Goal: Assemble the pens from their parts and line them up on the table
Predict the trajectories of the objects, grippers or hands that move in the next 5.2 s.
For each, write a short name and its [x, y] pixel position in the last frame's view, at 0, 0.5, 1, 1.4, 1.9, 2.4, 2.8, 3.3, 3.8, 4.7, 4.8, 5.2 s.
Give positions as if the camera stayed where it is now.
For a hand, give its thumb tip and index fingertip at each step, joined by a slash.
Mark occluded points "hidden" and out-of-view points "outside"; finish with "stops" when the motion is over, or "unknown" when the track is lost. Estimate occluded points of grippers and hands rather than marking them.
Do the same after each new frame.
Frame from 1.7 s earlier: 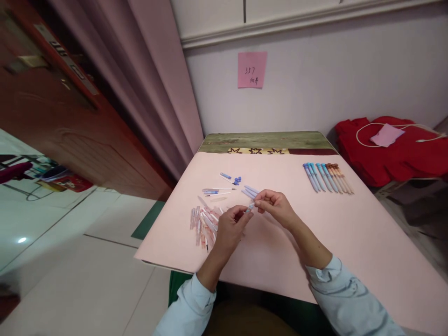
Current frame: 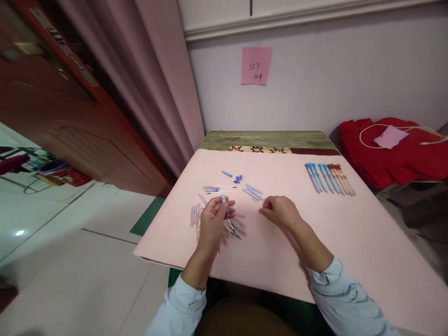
blue pen grip section: [225, 203] [248, 209] [251, 209] [249, 209] [248, 207] [249, 208] [257, 203] [262, 205] [261, 204] [261, 205] [262, 205] [257, 203]
left hand: [230, 201]/[228, 199] [253, 214]/[251, 212] [255, 216]/[255, 213] [254, 214]/[254, 211] [253, 214]/[252, 210] [254, 213]/[254, 211] [230, 207]/[227, 203] [216, 211]/[222, 206] [201, 205]/[207, 202] [212, 207]/[213, 206] [212, 207]/[214, 206] [224, 189]/[223, 193]
right hand: [264, 209]/[267, 213] [257, 200]/[257, 200] [253, 202]/[252, 204] [255, 203]/[250, 203] [251, 210]/[247, 204] [250, 212]/[246, 202] [258, 196]/[256, 198] [259, 195]/[259, 198] [260, 194]/[259, 197] [258, 195]/[256, 197] [258, 195]/[256, 197] [255, 196]/[251, 199]

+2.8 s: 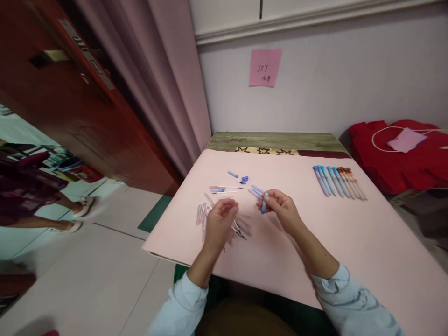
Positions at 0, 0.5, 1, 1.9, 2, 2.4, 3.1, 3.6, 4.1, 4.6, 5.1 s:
blue pen grip section: [264, 203] [268, 205] [267, 205] [267, 205] [268, 206] [263, 204] [260, 207] [259, 207] [257, 209] [257, 211] [257, 206]
left hand: [237, 207]/[233, 203] [222, 210]/[228, 205] [207, 203]/[213, 201] [218, 206]/[219, 205] [218, 206]/[220, 205] [231, 188]/[229, 193] [259, 194]/[257, 198] [258, 197]/[255, 199] [254, 191]/[253, 197] [259, 199]/[257, 203] [258, 205]/[254, 203]
right hand: [265, 197]/[263, 199] [266, 195]/[265, 198] [266, 195]/[265, 198] [264, 196]/[263, 197] [264, 195]/[262, 197] [262, 197]/[257, 199] [259, 201]/[254, 205] [256, 203]/[254, 203] [257, 201]/[254, 201] [258, 202]/[254, 199] [259, 200]/[258, 200]

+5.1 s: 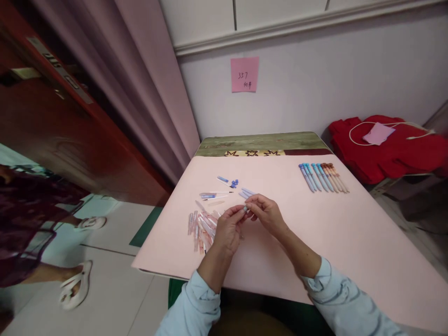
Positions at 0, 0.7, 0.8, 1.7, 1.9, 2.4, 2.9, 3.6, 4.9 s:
blue pen grip section: [246, 210] [245, 209] [246, 208] [229, 214] [219, 209] [213, 210] [236, 211] [247, 211] hidden
left hand: [247, 210]/[243, 207] [244, 210]/[240, 208] [244, 210]/[241, 208] [231, 207]/[229, 208] [220, 204]/[220, 204] [213, 204]/[210, 204] [238, 209]/[234, 210] [198, 201]/[197, 202] [177, 229]/[170, 219]
right hand: [248, 204]/[247, 204] [252, 204]/[248, 204] [252, 204]/[247, 204] [259, 194]/[259, 198] [262, 195]/[261, 199] [258, 199]/[258, 202] [238, 219]/[237, 216] [250, 217]/[252, 219] [246, 197]/[248, 200]

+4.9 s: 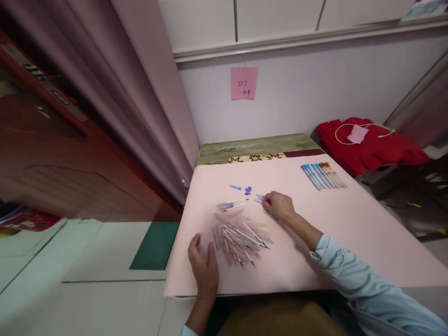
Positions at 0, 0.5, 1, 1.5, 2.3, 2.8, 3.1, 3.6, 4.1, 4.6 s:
pale blue pen barrel: [260, 197] [260, 198] [281, 194] [289, 195] [286, 199] [286, 197] [284, 198] stops
left hand: [210, 245]/[199, 236] [213, 246]/[202, 235] [213, 245]/[202, 235] [210, 239]/[202, 235] [227, 207]/[230, 206] [229, 209]/[233, 208] [231, 207]/[234, 206] [249, 208]/[250, 209] [238, 211]/[239, 212] [225, 214]/[225, 216]
right hand: [266, 202]/[266, 204] [264, 202]/[265, 203] [282, 195]/[282, 195] [290, 195]/[286, 190] [287, 198]/[283, 194] [287, 197]/[283, 193] [286, 200]/[282, 192] [285, 203]/[281, 196] [284, 202]/[282, 194] [286, 200]/[282, 197]

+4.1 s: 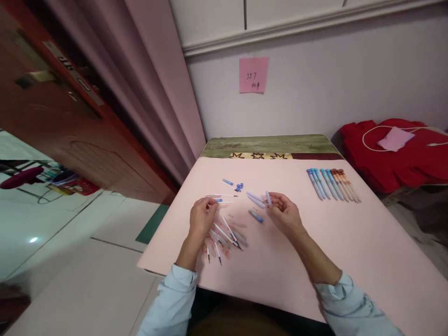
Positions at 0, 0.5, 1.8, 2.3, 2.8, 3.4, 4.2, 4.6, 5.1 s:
pale blue pen barrel: [268, 199] [267, 201] [273, 199] [266, 205] [262, 202] [258, 209] [278, 198] stops
white ink refill: [226, 196] [226, 196] hidden [242, 201] [246, 195] [251, 205] [276, 183] stops
left hand: [216, 205]/[217, 207] [204, 206]/[204, 208] [232, 192]/[235, 193] [239, 189]/[236, 193] [244, 199]/[248, 199] [249, 203]/[255, 204] [231, 198]/[232, 199] [222, 197]/[223, 198] [255, 217]/[258, 217]
right hand: [267, 205]/[269, 196] [271, 204]/[269, 200] [273, 198]/[270, 201] [268, 204]/[263, 206] [269, 204]/[265, 203] [262, 212]/[258, 210] [278, 198]/[275, 198] stops

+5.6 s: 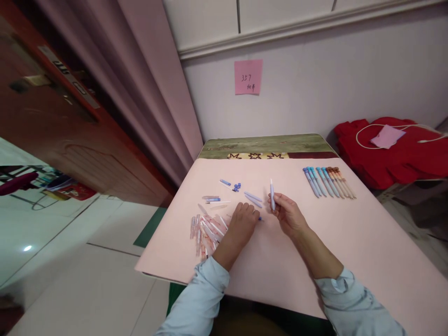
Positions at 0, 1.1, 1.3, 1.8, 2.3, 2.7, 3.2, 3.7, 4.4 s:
blue pen grip section: [259, 218] [245, 207] [250, 210] [264, 215] [268, 207] [266, 209] [263, 210] [263, 210] [248, 207]
pale blue pen barrel: [272, 197] [265, 207] [267, 210] [271, 202] [273, 205] [270, 204] [266, 202] [265, 204] [270, 205]
white ink refill: [272, 183] [261, 194] [265, 195] [268, 194] [270, 192] [267, 194] [264, 195] [262, 197] [265, 194]
left hand: [254, 217]/[256, 220] [247, 206]/[245, 206] [252, 209]/[251, 208] [265, 214]/[264, 210] [260, 211]/[261, 201] [261, 214]/[264, 203] [259, 216]/[261, 215] [263, 212]/[266, 202] [250, 210]/[255, 204]
right hand: [273, 196]/[270, 197] [264, 208]/[265, 209] [266, 210]/[266, 210] [262, 204]/[259, 209] [268, 199]/[265, 203] [265, 201]/[266, 208] [262, 203]/[263, 211] [262, 204]/[264, 214] [268, 199]/[264, 204]

